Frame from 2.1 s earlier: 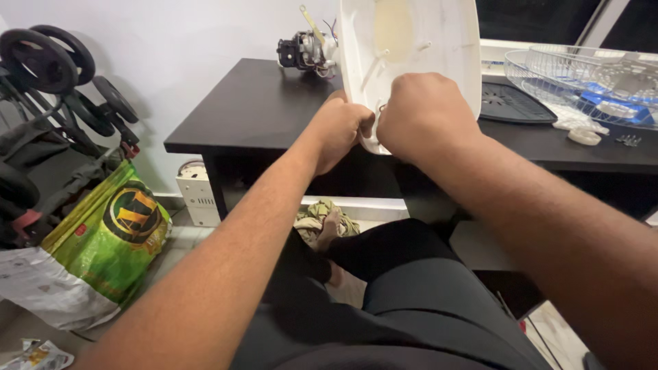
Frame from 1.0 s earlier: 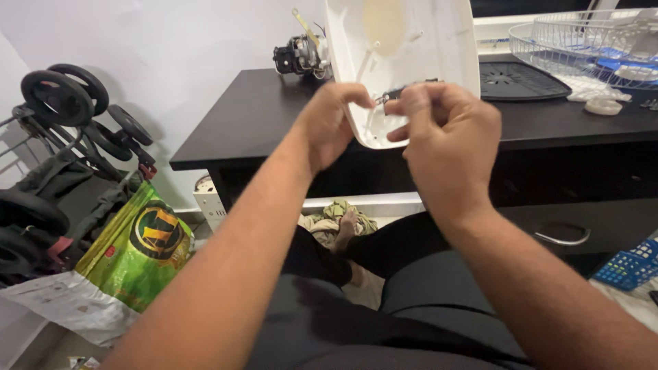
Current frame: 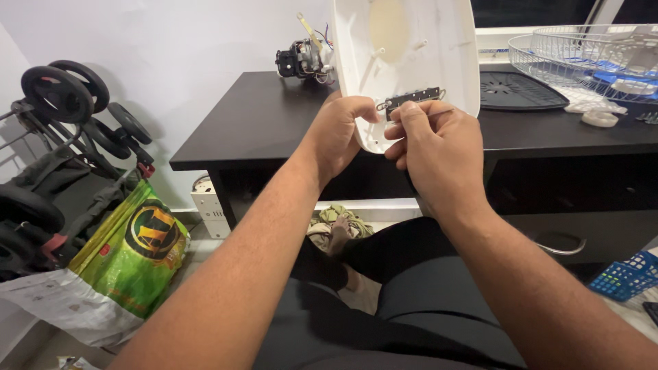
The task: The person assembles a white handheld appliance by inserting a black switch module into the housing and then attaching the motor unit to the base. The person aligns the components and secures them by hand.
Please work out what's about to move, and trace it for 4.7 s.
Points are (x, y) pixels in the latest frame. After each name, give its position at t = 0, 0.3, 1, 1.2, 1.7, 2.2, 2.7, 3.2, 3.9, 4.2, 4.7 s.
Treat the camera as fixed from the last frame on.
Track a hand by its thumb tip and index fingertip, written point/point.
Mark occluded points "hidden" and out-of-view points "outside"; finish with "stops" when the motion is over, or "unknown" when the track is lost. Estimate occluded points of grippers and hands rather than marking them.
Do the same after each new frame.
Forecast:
white plastic housing: (405, 64) (403, 63) (402, 64) (400, 65) (401, 64) (400, 62) (392, 59) (404, 64) (414, 67) stops
thin blue metal blade: (438, 113) (434, 117) (428, 103) (424, 94) (418, 108) (406, 97) (408, 97) (410, 97) (415, 97) (417, 97) (421, 97)
left hand: (372, 116)/(387, 95) (369, 119)/(384, 101) (366, 121)/(377, 99) (364, 124)/(384, 98) (366, 121)/(384, 97) (365, 121)/(389, 95) (366, 122)/(373, 108) (365, 105)/(318, 48) (403, 110)/(399, 102) (409, 103)/(408, 94) (404, 101)/(367, 63)
right hand: (408, 105)/(394, 121) (412, 111)/(396, 113) (402, 98)/(402, 109) (402, 93)/(399, 99) (397, 102)/(399, 113) (390, 102)/(401, 114) (384, 109)/(391, 109) (389, 99)/(399, 92) (395, 107)/(399, 103) (399, 99)/(407, 103) (406, 99)/(411, 98)

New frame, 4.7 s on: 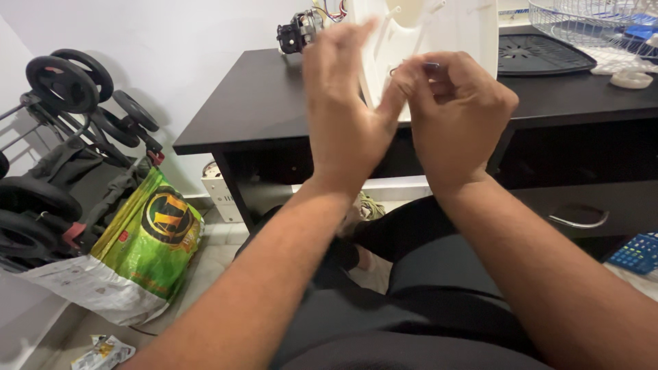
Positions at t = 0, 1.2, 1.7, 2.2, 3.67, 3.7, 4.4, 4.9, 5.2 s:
thin blue metal blade: (430, 66) (429, 65) (428, 62) (419, 65) (418, 66) (418, 66) (419, 62) (425, 65) (418, 73)
left hand: (412, 71)/(370, 30) (386, 83)/(394, 81) (386, 86)/(395, 76) (427, 76)/(417, 43) (377, 52)/(333, 32) (369, 47)/(323, 29) (377, 94)/(388, 85) stops
right hand: (413, 69)/(419, 67) (410, 68)/(415, 64) (409, 68)/(417, 67) (416, 74)/(417, 71) (401, 75)/(409, 77) (400, 76)/(409, 77) (403, 70)/(405, 67) (403, 68)/(405, 71) (402, 76)/(402, 70)

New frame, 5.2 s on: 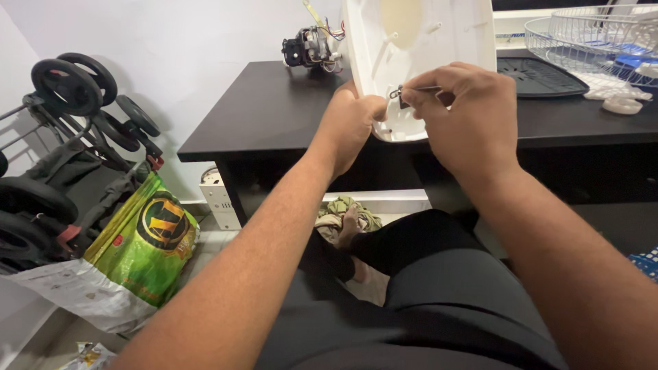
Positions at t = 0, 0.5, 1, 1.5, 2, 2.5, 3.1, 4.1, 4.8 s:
thin blue metal blade: (424, 88) (420, 92) (430, 87) (439, 81) (448, 75) (412, 86) (407, 84) (432, 84) (409, 86)
left hand: (380, 106)/(392, 101) (412, 106)/(415, 82) (430, 91)/(374, 39) (436, 85)/(383, 46) (394, 83)/(407, 92) (391, 107)/(401, 104) (385, 104)/(397, 102) stops
right hand: (407, 90)/(408, 85) (415, 93)/(411, 87) (407, 86)/(406, 91) (398, 72)/(420, 102) (431, 80)/(416, 107) (431, 78)/(417, 96) (424, 83)/(411, 100) (408, 83)/(409, 104) (421, 66)/(424, 105)

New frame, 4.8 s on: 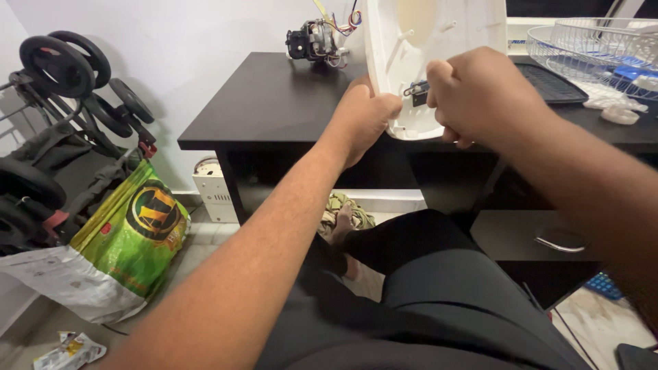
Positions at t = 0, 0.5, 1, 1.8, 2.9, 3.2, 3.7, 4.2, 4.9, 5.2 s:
thin blue metal blade: (422, 88) (418, 95) (426, 91) (420, 92) (435, 86) (430, 86) (417, 89) stops
left hand: (396, 104)/(407, 101) (399, 108)/(408, 108) (400, 102)/(409, 91) stops
right hand: (436, 69)/(435, 109) (429, 92)/(425, 116) (439, 92)/(436, 97) (431, 93)/(434, 98) (447, 99)/(428, 115) (436, 95)/(438, 94) (433, 86)/(450, 109) (429, 98)/(440, 105) (427, 93)/(430, 91) (437, 76)/(442, 98)

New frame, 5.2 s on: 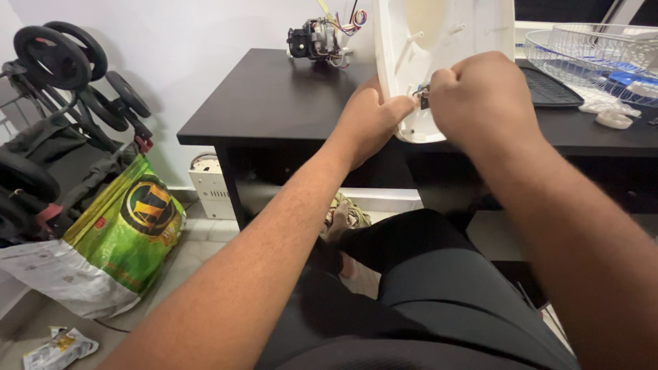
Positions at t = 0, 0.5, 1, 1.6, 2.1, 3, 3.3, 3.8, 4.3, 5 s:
white plastic housing: (444, 48) (445, 49) (452, 51) (448, 61) (448, 61) (449, 45) stops
thin blue metal blade: (424, 90) (369, 223) (320, 341) (318, 320) (475, 122) (433, 88) (431, 88) (430, 90) (430, 91) (435, 91)
left hand: (411, 103)/(413, 86) (412, 101)/(419, 86) (421, 105)/(418, 89) (417, 107)/(413, 91) (427, 106)/(421, 86) (419, 101)/(418, 89) stops
right hand: (440, 74)/(444, 96) (423, 97)/(423, 106) (322, 230)/(309, 244) (337, 322)/(325, 315) (493, 125)/(457, 141) (447, 88)/(454, 91) (444, 89)/(454, 95) (448, 71)/(464, 97) (450, 78)/(467, 102) (446, 86)/(453, 87)

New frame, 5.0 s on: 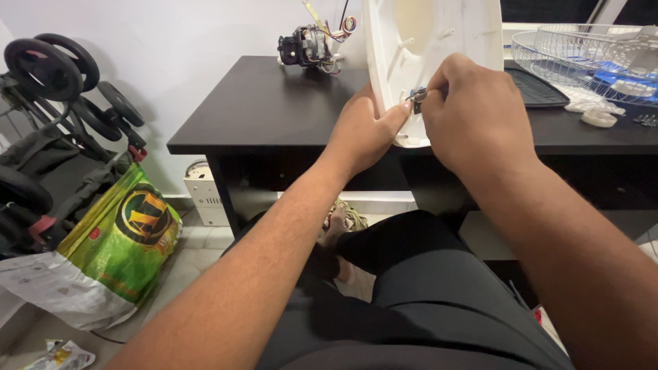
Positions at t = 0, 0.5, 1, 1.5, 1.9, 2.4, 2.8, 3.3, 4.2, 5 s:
left hand: (405, 105)/(401, 89) (406, 104)/(403, 87) (403, 103)/(402, 87) (403, 105)/(402, 91) (404, 106)/(402, 92) (406, 106)/(402, 93) (407, 105)/(403, 91) (406, 106)/(403, 87) (411, 110)/(401, 94) (406, 115)/(404, 106)
right hand: (432, 89)/(438, 89) (429, 92)/(438, 103) (430, 83)/(439, 117) (428, 90)/(442, 105) (430, 100)/(441, 103) (424, 98)/(428, 92) (434, 84)/(434, 112) (436, 97)/(438, 94) (416, 96)/(430, 106) (419, 105)/(421, 98)

